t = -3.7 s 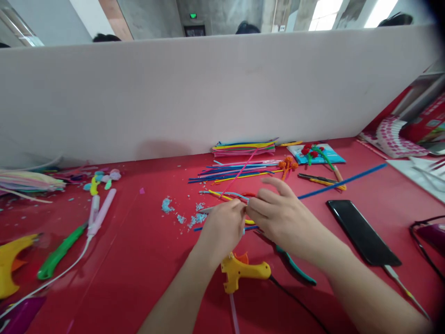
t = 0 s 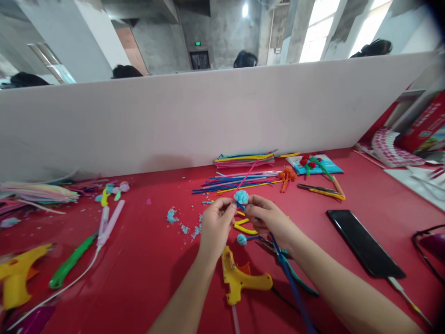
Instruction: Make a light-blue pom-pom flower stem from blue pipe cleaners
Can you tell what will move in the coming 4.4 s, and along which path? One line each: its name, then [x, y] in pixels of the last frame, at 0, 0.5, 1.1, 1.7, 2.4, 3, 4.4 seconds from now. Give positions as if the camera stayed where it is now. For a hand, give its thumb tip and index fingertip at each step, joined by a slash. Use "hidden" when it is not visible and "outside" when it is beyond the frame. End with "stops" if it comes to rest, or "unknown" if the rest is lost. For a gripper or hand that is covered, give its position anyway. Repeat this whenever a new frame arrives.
left hand: [237, 205]/[238, 207] [240, 208]/[241, 211] [237, 214]/[241, 218] [236, 214]/[241, 216] [242, 211]/[244, 214] [239, 216]/[245, 207] [239, 207]/[240, 203]
right hand: [241, 211]/[242, 208] [243, 207]/[243, 207] [242, 207]/[246, 210] [242, 206]/[249, 210] [244, 213]/[238, 196] [246, 205]/[242, 194] [244, 208]/[243, 203]

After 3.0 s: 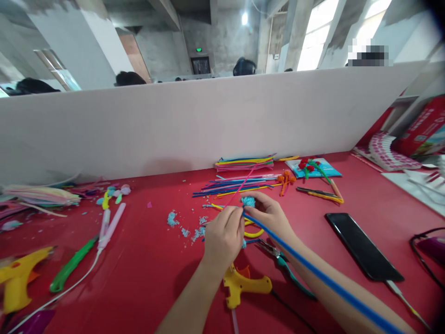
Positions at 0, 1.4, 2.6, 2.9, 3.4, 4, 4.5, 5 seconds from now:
light-blue pom-pom flower with blue pipe cleaner stem: [248, 204] [244, 203] [242, 204] [243, 203] [241, 204] [256, 222] [242, 205] [238, 205]
left hand: [239, 218]/[244, 210] [239, 210]/[240, 206] [240, 209]/[241, 212] [241, 211]/[242, 211] [234, 210]/[236, 211] [243, 221]/[248, 223] [228, 210]/[230, 211] [232, 212]/[236, 212]
right hand: [246, 208]/[242, 197] [244, 211]/[242, 206] [247, 217]/[244, 222] [246, 216]/[244, 226] [247, 220]/[244, 222] [249, 208]/[246, 215] [241, 216]/[241, 221] [247, 219]/[243, 220]

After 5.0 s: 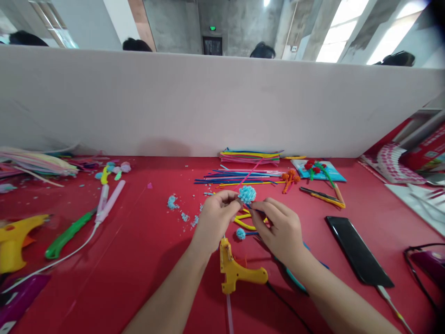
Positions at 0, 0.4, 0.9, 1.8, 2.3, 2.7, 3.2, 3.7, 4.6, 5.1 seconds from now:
light-blue pom-pom flower with blue pipe cleaner stem: [247, 197] [259, 204] [263, 202] [250, 200] [259, 213] [284, 221] [260, 200] [287, 236] [259, 202] [269, 207]
left hand: [240, 203]/[243, 204] [252, 212]/[255, 215] [251, 212]/[258, 215] [240, 208]/[241, 218] [251, 218]/[249, 227] [265, 235]/[270, 242] [249, 213]/[250, 221] [268, 235]/[268, 247] [246, 213]/[253, 214] [261, 213]/[262, 221]
right hand: [255, 212]/[250, 212] [255, 209]/[252, 199] [259, 203]/[256, 200] [257, 217]/[253, 219] [264, 209]/[263, 219] [270, 215]/[264, 217] [263, 223]/[259, 229] [278, 226]/[277, 232] [262, 229]/[257, 235] [268, 211]/[265, 202]

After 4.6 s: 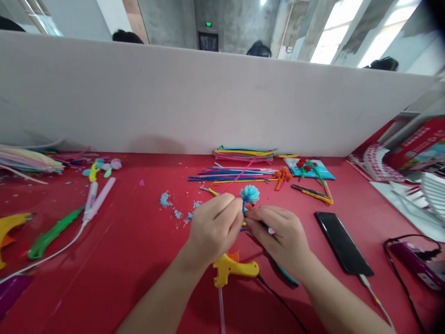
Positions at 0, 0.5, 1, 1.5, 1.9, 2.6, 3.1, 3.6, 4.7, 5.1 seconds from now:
light-blue pom-pom flower with blue pipe cleaner stem: [250, 197] [260, 202] [261, 199] [251, 191] [253, 198] [267, 212] [248, 200] [260, 200] [251, 192] [249, 193]
left hand: [237, 208]/[244, 209] [252, 207]/[253, 215] [256, 209]/[254, 214] [245, 200]/[246, 203] [244, 207]/[248, 213] [250, 220]/[260, 226] [234, 206]/[241, 208] [247, 206]/[250, 208] [241, 199]/[241, 201] [236, 199]/[237, 204]
right hand: [252, 223]/[247, 228] [259, 206]/[255, 197] [262, 204]/[256, 194] [253, 210]/[248, 213] [259, 219]/[255, 225] [257, 215]/[252, 218] [249, 220]/[242, 226] [258, 208]/[255, 193] [248, 206]/[247, 208] [247, 209]/[245, 214]

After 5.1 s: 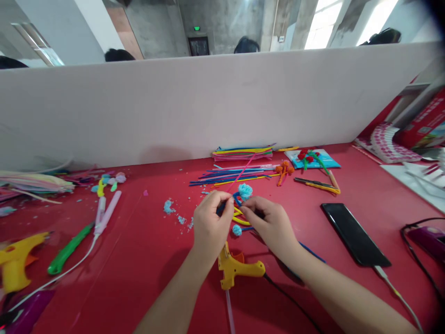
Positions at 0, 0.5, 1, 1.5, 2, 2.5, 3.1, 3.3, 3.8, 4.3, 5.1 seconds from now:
light-blue pom-pom flower with blue pipe cleaner stem: [244, 193] [263, 216] [249, 198] [244, 204] [282, 233] [242, 197] [240, 192] [243, 193] [238, 189] stops
left hand: [231, 201]/[233, 205] [245, 215]/[251, 218] [232, 207]/[237, 208] [234, 208]/[238, 212] [257, 236]/[267, 237] [230, 209]/[235, 210] [240, 202]/[237, 205] [244, 205]/[243, 209] [233, 207]/[238, 204] [231, 201]/[233, 210] [232, 200]/[234, 208]
right hand: [243, 210]/[242, 215] [257, 204]/[256, 210] [241, 212]/[239, 216] [248, 215]/[245, 218] [267, 219]/[265, 221] [238, 216]/[239, 228] [244, 198]/[243, 198] [243, 202]/[242, 201] [237, 197]/[242, 201] [236, 201]/[235, 202] [236, 198]/[235, 202]

